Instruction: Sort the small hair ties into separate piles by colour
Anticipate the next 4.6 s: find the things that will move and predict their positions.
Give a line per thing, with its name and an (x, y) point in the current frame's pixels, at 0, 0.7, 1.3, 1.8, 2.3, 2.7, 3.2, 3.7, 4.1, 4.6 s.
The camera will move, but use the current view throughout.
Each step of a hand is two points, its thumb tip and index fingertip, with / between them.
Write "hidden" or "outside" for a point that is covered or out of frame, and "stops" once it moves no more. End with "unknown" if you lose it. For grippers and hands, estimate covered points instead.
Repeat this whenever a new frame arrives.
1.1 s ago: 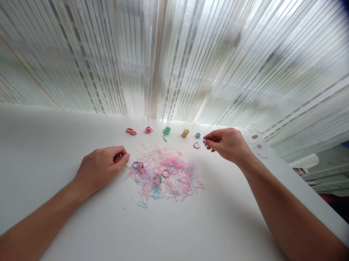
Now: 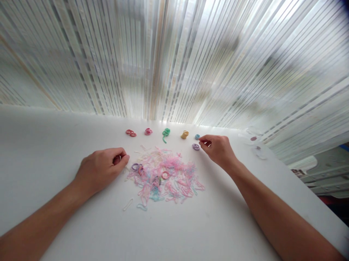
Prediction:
purple hair tie: (140, 168) (140, 168) (140, 168) (140, 168) (140, 168) (141, 169) (142, 170) (150, 162) (149, 165) (153, 171)
right hand: (202, 143)/(197, 142) (204, 136)/(202, 136) (196, 142)/(195, 143) (179, 162)/(178, 166) (141, 160)/(136, 162) (146, 170)/(133, 171) (148, 169)/(142, 170) (154, 161)/(151, 164) (150, 164)/(148, 165) (161, 168)/(155, 167)

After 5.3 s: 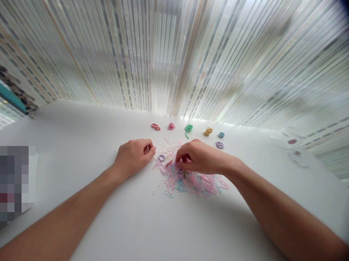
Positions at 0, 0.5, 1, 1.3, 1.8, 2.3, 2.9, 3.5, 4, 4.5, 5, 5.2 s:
purple hair tie: (177, 165) (179, 148) (187, 136) (194, 131) (222, 142) (232, 135) (232, 132) (222, 139) (220, 143) stops
right hand: (185, 164)/(180, 167) (184, 150)/(184, 154) (188, 138)/(189, 141) (194, 132)/(195, 135) (222, 145)/(220, 139) (233, 135)/(228, 136) (233, 132)/(230, 132) (223, 138)/(223, 140) (225, 138)/(224, 141) (231, 129)/(229, 134) stops

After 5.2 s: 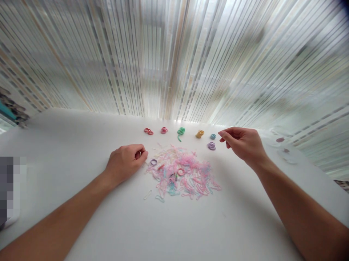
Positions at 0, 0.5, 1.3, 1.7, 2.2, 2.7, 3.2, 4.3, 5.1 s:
purple hair tie: (154, 162) (154, 162) (154, 162) (154, 162) (154, 162) (154, 162) (153, 163) (156, 146) (219, 136)
right hand: (219, 133)/(219, 136) (196, 154)/(191, 149) (195, 158)/(190, 156) (185, 172)/(179, 167) (181, 185)/(177, 186) (170, 162)/(169, 165) (156, 165)/(153, 167) (153, 146)/(159, 151) (216, 140)/(218, 140)

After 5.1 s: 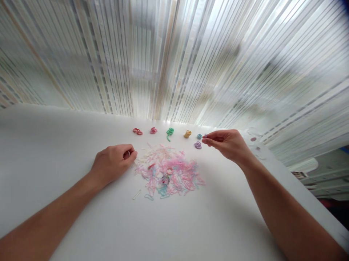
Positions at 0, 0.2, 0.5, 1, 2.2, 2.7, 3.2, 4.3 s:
purple hair tie: (204, 137) (206, 140) (204, 141) (198, 145) (197, 145) (197, 145) (197, 145) hidden
right hand: (202, 141)/(203, 140) (203, 143)/(207, 143) (203, 141)/(206, 145) (200, 145)/(200, 147) (199, 142)/(198, 143) (180, 160)/(179, 163) (179, 164)/(177, 167) (159, 167)/(150, 167)

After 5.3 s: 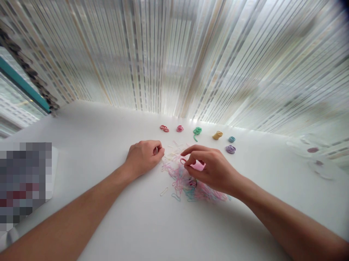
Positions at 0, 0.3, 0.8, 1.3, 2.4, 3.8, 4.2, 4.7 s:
red hair tie: (184, 161) (187, 158) (186, 167) (186, 167) (190, 163) (186, 165) (185, 148) (170, 127)
right hand: (190, 167)/(189, 171) (190, 162)/(189, 163) (188, 170)/(185, 169) (188, 168)/(182, 167) (195, 164)/(192, 166) (187, 174)/(189, 170) (182, 154)/(188, 156) (170, 131)/(171, 131)

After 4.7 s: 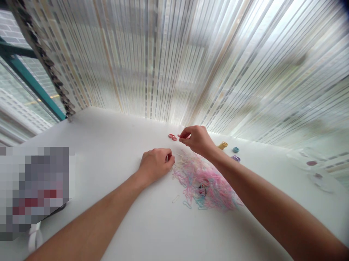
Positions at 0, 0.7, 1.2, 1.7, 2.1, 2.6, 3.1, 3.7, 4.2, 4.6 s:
salmon pink hair tie: hidden hidden hidden hidden (207, 182) (206, 183) (211, 179) (208, 175) (206, 166) (207, 168)
right hand: (180, 140)/(181, 140) (172, 137)/(174, 136) (192, 146)/(194, 148) (217, 166)/(218, 171) (214, 183)/(210, 185) (212, 186)/(210, 189) (216, 183)/(216, 186) (213, 179)/(207, 179) (211, 169)/(204, 171) (210, 168)/(210, 173)

